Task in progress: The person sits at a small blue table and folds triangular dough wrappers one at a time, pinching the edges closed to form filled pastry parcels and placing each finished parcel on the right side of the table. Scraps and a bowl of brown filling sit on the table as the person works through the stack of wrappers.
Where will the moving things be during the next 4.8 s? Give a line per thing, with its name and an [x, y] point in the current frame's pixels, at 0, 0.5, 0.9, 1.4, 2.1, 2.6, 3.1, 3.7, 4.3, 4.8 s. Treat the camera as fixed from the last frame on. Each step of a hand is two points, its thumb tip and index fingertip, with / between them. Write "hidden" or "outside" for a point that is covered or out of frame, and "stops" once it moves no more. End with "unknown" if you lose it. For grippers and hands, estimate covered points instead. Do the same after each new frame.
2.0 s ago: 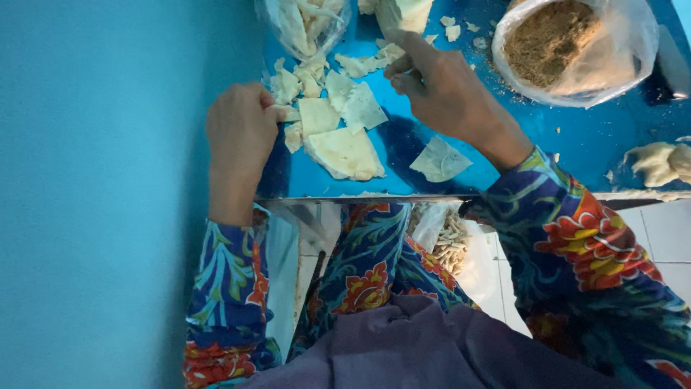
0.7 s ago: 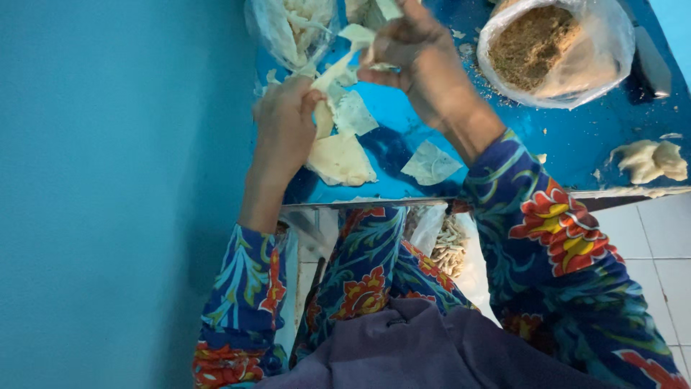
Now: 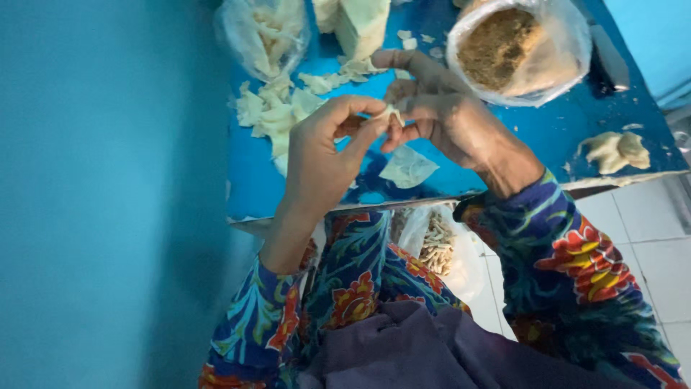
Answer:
torn dough scrap: [390, 113] [415, 168] [415, 178] [413, 177] [416, 178] [381, 172] [384, 155] [392, 154] [403, 168] [411, 179]
left hand: [381, 124]/[380, 109] [408, 158]/[408, 154] [404, 177]/[409, 165] [394, 167]/[394, 161] [406, 179]/[402, 178] [372, 163]/[376, 160] [376, 150]/[377, 148] [390, 157]/[388, 153] [396, 164]/[384, 158] [396, 197]/[399, 183]
right hand: [404, 113]/[378, 59] [423, 158]/[418, 102] [429, 169]/[420, 120] [416, 186]/[411, 126] [429, 158]/[425, 110] [377, 78]/[352, 31] [392, 154]/[382, 92] [364, 88]/[343, 33] [411, 158]/[389, 101] [417, 168]/[413, 108]

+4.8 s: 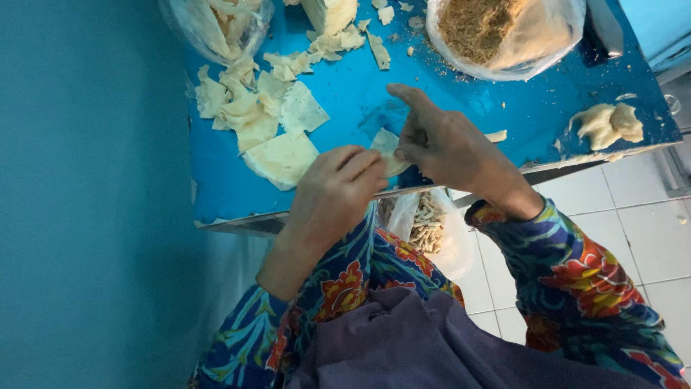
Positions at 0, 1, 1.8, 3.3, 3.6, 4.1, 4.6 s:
left hand: [378, 183]/[380, 168] [378, 171]/[367, 163] [382, 166]/[371, 148] [378, 170]/[381, 155] [382, 178]/[387, 156] [378, 178]/[386, 163] [384, 165]/[383, 158]
right hand: [399, 151]/[391, 86] [474, 37]/[473, 1] [487, 16]/outside [432, 149]/[413, 123] [427, 150]/[405, 119] [412, 176]/[392, 128] [393, 150]/[372, 96]

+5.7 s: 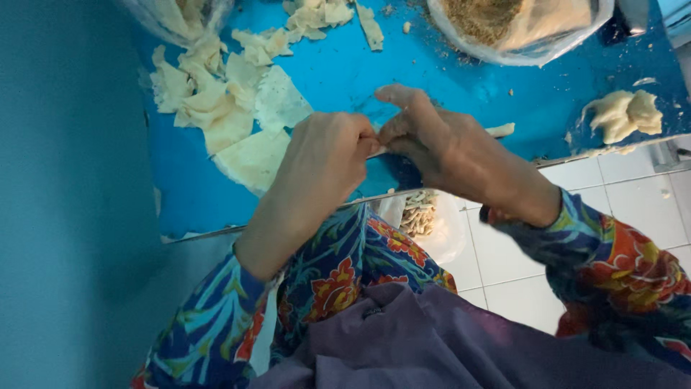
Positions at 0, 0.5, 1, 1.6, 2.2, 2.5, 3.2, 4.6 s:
thin translucent dough wrapper: [378, 149] [378, 133] [376, 133] [376, 127] [476, 107] [484, 126] [512, 109] [512, 109]
small stack of triangular dough wrappers: [252, 160] [252, 160] [252, 160] [252, 160] [252, 160] [252, 160] [273, 165] [276, 151]
left hand: [373, 139]/[369, 142] [367, 164]/[370, 149] [358, 170]/[369, 148] [382, 142]/[361, 111] [314, 119]/[293, 91] [298, 124]/[288, 94] [290, 157]/[263, 137] [280, 167]/[248, 108]
right hand: [392, 153]/[385, 96] [390, 150]/[379, 93] [388, 148]/[376, 91] [402, 152]/[384, 97] [490, 111]/[508, 34] [487, 143]/[490, 82] [300, 161]/[273, 93] [284, 151]/[240, 76]

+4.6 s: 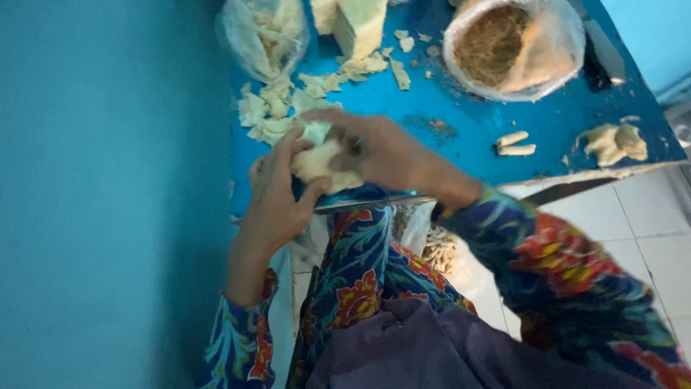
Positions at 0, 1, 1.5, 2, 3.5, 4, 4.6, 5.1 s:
small stack of triangular dough wrappers: [324, 164] [386, 145] [343, 166] [360, 178] [324, 163] stops
left hand: [321, 183]/[303, 135] [308, 164]/[303, 138] [328, 175]/[339, 162] [363, 179]/[347, 156] [396, 214]/[399, 190] [401, 215]/[404, 190] stops
right hand: [328, 167]/[302, 109] [396, 137]/[382, 76] [361, 194]/[355, 128] [390, 167]/[390, 126] [583, 189]/[542, 168] [434, 168]/[408, 143] [432, 182]/[415, 155] [428, 179]/[399, 158]

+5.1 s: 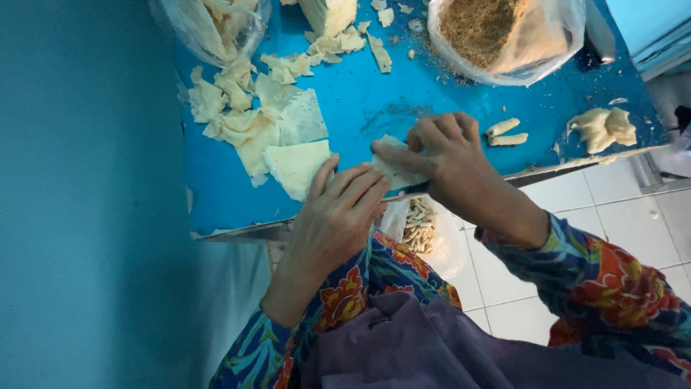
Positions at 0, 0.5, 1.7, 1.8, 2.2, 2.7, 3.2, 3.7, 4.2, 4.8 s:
left hand: [382, 206]/[385, 182] [381, 206]/[383, 181] [368, 168]/[363, 167] [367, 177]/[364, 164] [360, 175]/[362, 166] [360, 173]/[363, 170] [370, 183]/[374, 176] [376, 195]/[384, 175] [375, 194]/[385, 173] [375, 188]/[382, 173]
right hand: [410, 168]/[379, 148] [478, 164]/[443, 149] [465, 31]/outside [474, 16]/outside [389, 160]/[394, 141] [414, 167]/[396, 143] [426, 154]/[412, 128] [433, 160]/[407, 132] [426, 162]/[403, 131] [407, 172]/[397, 142]

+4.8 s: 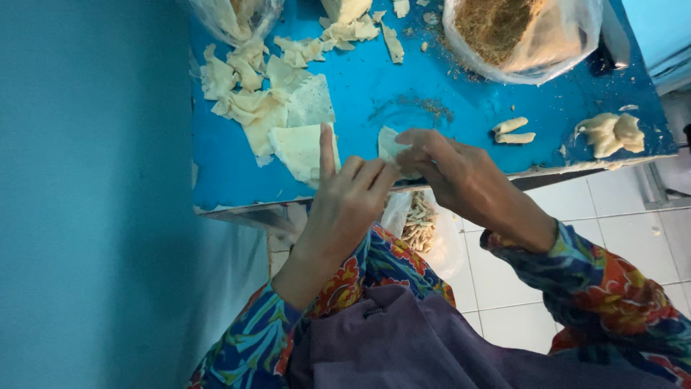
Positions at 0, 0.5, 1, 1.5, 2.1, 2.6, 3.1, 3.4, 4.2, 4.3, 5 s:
thin translucent dough wrapper: [394, 151] [394, 149] [390, 148] [391, 144] [388, 143] stops
left hand: [380, 181]/[388, 166] [380, 174]/[388, 158] [396, 169]/[392, 164] [393, 158]/[387, 155] [381, 161]/[387, 162] [384, 154]/[382, 152] [386, 155]/[388, 155] [387, 153]/[385, 153] [372, 156]/[375, 153] [368, 159]/[373, 159] [369, 159]/[365, 162]
right hand: [413, 166]/[405, 135] [414, 179]/[403, 139] [393, 161]/[378, 108] [407, 167]/[394, 122] [403, 152]/[391, 108] [401, 162]/[394, 124] [402, 160]/[395, 88] [398, 162]/[391, 101] [394, 158]/[387, 106] [394, 157]/[384, 103] [415, 157]/[392, 112]

